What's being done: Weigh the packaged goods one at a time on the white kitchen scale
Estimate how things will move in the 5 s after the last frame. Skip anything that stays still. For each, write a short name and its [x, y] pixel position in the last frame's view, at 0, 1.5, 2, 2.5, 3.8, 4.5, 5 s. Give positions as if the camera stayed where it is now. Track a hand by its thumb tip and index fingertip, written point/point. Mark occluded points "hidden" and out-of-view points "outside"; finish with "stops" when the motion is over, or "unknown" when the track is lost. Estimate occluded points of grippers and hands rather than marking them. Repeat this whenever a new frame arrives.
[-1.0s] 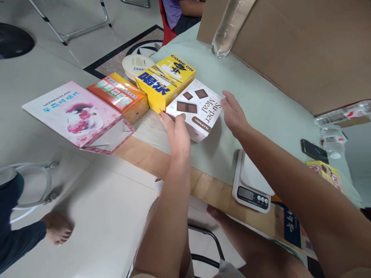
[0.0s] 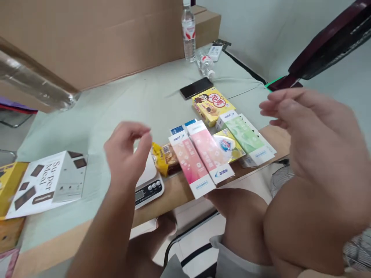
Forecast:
yellow cream puff box: [213, 104] [110, 199] [125, 177] [84, 203] hidden [31, 251] [23, 254]
left hand: [150, 133]/[153, 135] [80, 205]/[95, 176] [101, 191]/[109, 172] [82, 231]/[75, 209] outside outside outside

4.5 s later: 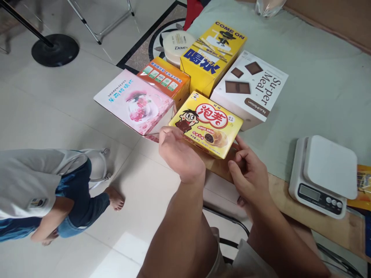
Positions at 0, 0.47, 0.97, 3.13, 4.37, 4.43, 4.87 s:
left hand: [166, 132]/[176, 146] [170, 136]/[184, 152] [306, 189]/[263, 196] outside outside unknown
right hand: [228, 162]/[235, 166] [230, 160]/[238, 164] [280, 176]/[296, 190] outside outside outside outside/[370, 190]

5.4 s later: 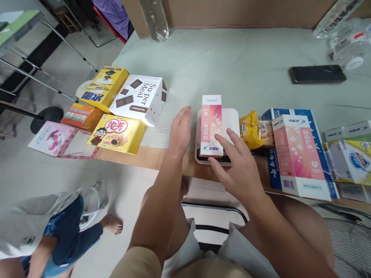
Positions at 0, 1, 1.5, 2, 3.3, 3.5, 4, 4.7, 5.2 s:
pink toothpaste box: [212, 125] [173, 105] [170, 105] stops
pink toothpaste box: [300, 156] [300, 156] [300, 156] [298, 144] [220, 124] [218, 121] [188, 93] [162, 100] [164, 97]
left hand: [190, 109]/[195, 107] [142, 122]/[147, 132] [169, 128]/[154, 138] [296, 171]/[278, 175] [205, 129]/[201, 129] [209, 132]/[209, 138] [171, 118]/[174, 106] [145, 125]/[149, 138] [154, 123]/[146, 138]
right hand: [212, 155]/[211, 136] [164, 127]/[164, 111] [187, 146]/[183, 137] [300, 159]/[310, 144] [218, 143]/[224, 127] [213, 149]/[213, 130] [181, 133]/[181, 110] [161, 131]/[159, 111] [174, 145]/[170, 121]

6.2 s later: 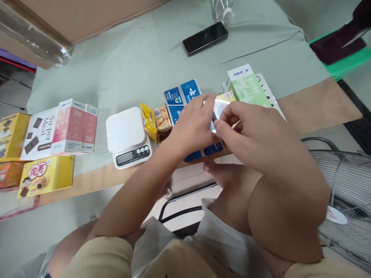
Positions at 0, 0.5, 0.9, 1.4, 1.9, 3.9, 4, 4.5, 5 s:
yellow soap box: [223, 104] [164, 110] [116, 136] [118, 136] [77, 171] stops
blue and white soap box: hidden hidden [222, 125] [222, 125] [222, 125] [222, 125] [222, 125] [222, 125] [222, 114]
left hand: [218, 130]/[220, 105] [182, 134]/[152, 97] [128, 146]/[101, 129] [44, 170]/[50, 189] outside outside outside [142, 143]/[141, 137] [216, 118]/[221, 110]
right hand: [217, 123]/[224, 133] [175, 130]/[178, 133] [120, 158]/[125, 153] [120, 153]/[120, 139] [78, 183]/[70, 176] unknown

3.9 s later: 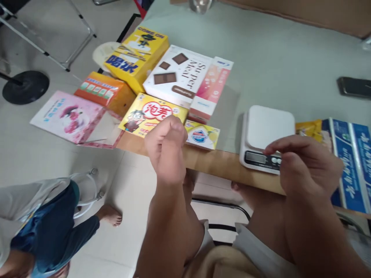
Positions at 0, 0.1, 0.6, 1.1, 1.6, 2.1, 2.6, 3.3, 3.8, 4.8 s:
blue and white soap box: outside outside outside outside outside [329, 147] [279, 131] [283, 130] [211, 131] [200, 131]
left hand: [187, 112]/[174, 150] [238, 125]/[213, 157] [366, 163]/outside outside outside [320, 139]/[305, 129] [266, 130]/[254, 114] [279, 136]/[267, 118] [211, 151]/[195, 128] [203, 156]/[202, 151]

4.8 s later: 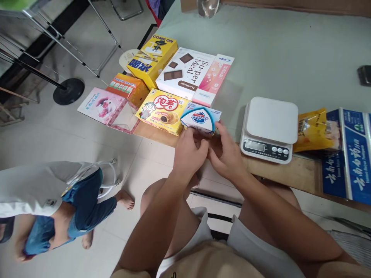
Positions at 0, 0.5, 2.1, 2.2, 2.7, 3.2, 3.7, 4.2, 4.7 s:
green toothpaste box: outside outside outside outside [285, 112] [280, 106] [244, 79] [229, 85] [264, 74]
left hand: [203, 141]/[202, 136] [258, 148]/[236, 164] outside outside [289, 143]/[270, 120] [285, 129]/[275, 113] [205, 100]/[208, 95] [210, 106]/[212, 106] [249, 108]/[260, 120]
right hand: [208, 149]/[212, 122] [258, 158]/[264, 143] outside outside [264, 146]/[269, 127] [255, 147]/[250, 128] [233, 111]/[227, 95] [232, 112]/[217, 108] [301, 131]/[283, 123]

